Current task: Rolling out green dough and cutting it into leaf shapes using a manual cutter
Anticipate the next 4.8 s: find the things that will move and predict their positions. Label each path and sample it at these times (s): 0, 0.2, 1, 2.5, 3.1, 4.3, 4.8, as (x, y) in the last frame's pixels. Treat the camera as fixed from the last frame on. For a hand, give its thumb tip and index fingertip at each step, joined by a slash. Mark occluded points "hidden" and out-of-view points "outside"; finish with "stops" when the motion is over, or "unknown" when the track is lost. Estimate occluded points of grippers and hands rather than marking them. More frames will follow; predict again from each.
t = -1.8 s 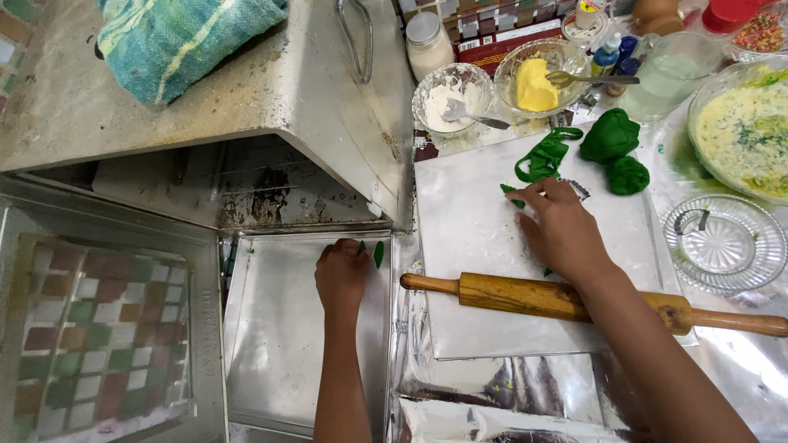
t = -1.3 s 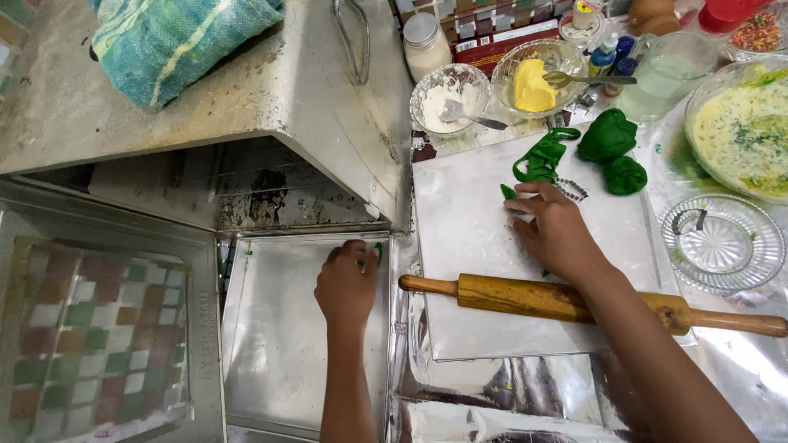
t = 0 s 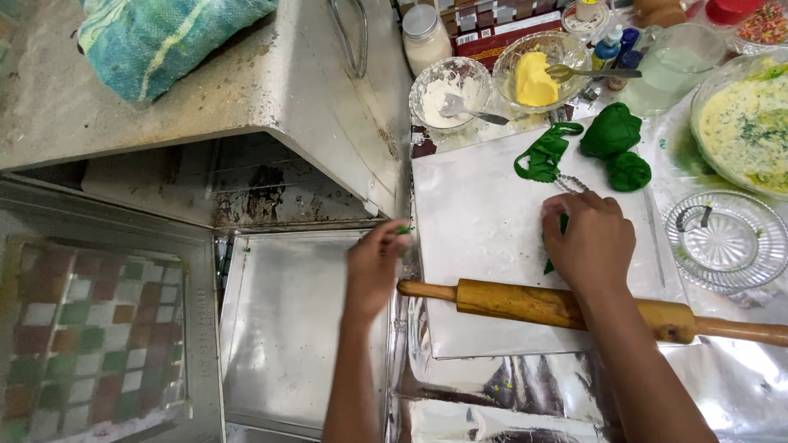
green dough leaf: (404, 230) (354, 246) (348, 252) stops
green dough leaf: hidden hidden hidden (508, 225) (444, 239) (334, 252) (331, 252)
left hand: (409, 234)/(410, 225) (357, 250)/(354, 248) (344, 251)/(344, 250) (502, 235)/(496, 220) (446, 237)/(429, 212) (330, 252)/(332, 247) (331, 252)/(326, 251)
right hand: (550, 215)/(551, 211) (548, 221)/(544, 216) (552, 223)/(541, 213) (521, 233)/(521, 206) (595, 203)/(586, 182) (567, 224)/(553, 207) (566, 224)/(553, 202)

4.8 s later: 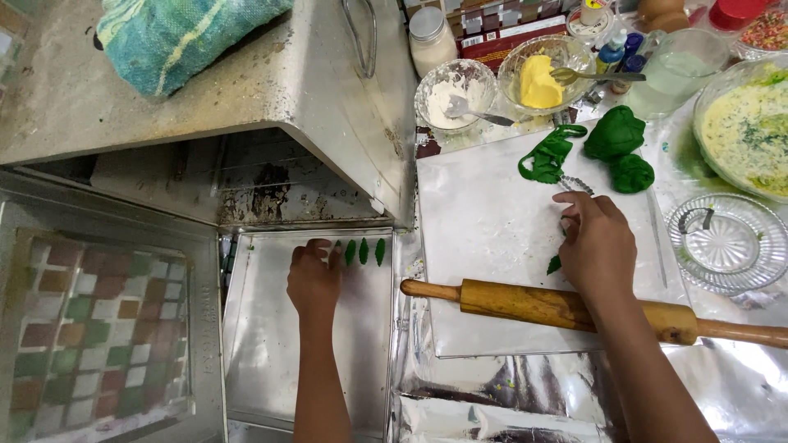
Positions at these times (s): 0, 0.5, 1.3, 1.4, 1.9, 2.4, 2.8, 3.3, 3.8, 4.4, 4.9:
green dough leaf: hidden (499, 240) (422, 243) (382, 245) (326, 246) stops
left hand: (336, 251)/(331, 250) (461, 251)/(462, 230) (421, 255)/(420, 246) (379, 258)/(378, 249) (320, 256)/(325, 253) (313, 259)/(323, 252) (314, 257)/(324, 252) (357, 247)/(360, 246) (535, 270)/(532, 253) (552, 264)/(547, 260) (544, 237)/(551, 240)
right hand: (571, 225)/(558, 203) (516, 237)/(514, 208) (546, 219)/(558, 213) (540, 220)/(559, 221) (541, 238)/(551, 230) (555, 222)/(567, 240) (548, 221)/(563, 245) (555, 217)/(568, 246) (554, 217)/(572, 248) (548, 249)/(551, 236) (555, 238)/(554, 215)

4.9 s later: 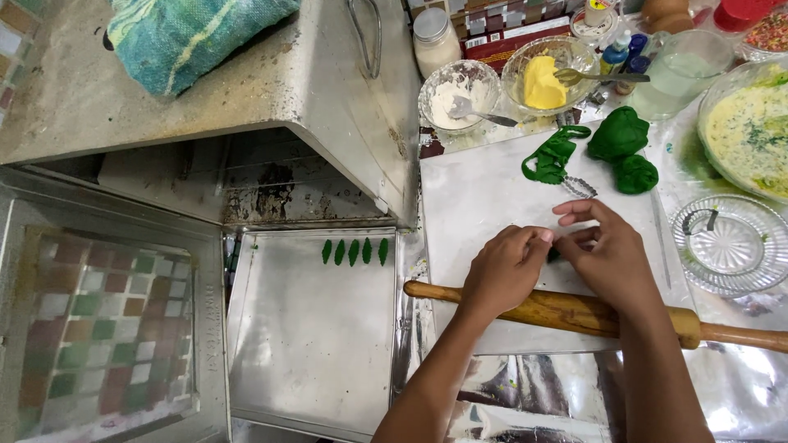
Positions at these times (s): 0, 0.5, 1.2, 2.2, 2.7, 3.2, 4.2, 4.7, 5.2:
green dough leaf: (553, 253) (523, 217) (331, 242) (315, 250) stops
green dough leaf: hidden hidden hidden hidden hidden hidden (543, 177) (543, 175) (526, 175)
green dough scraps: (553, 155) (553, 155) (553, 155) (553, 155) (553, 155) (553, 155) (508, 151) (520, 172) (512, 179)
left hand: (546, 236)/(552, 240) (525, 221)/(526, 217) (330, 251)/(334, 246) (306, 249)/(312, 249) (352, 256)/(345, 264) (545, 181)/(562, 128) (507, 152)/(505, 152) (527, 181)/(513, 176) (517, 161)/(522, 159)
right hand: (557, 237)/(555, 214) (538, 234)/(540, 215) (548, 227)/(544, 215) (545, 225)/(543, 213) (565, 217)/(583, 193) (565, 220)/(583, 192) (550, 188)/(549, 172) (550, 180)/(552, 175) (554, 160)/(551, 157)

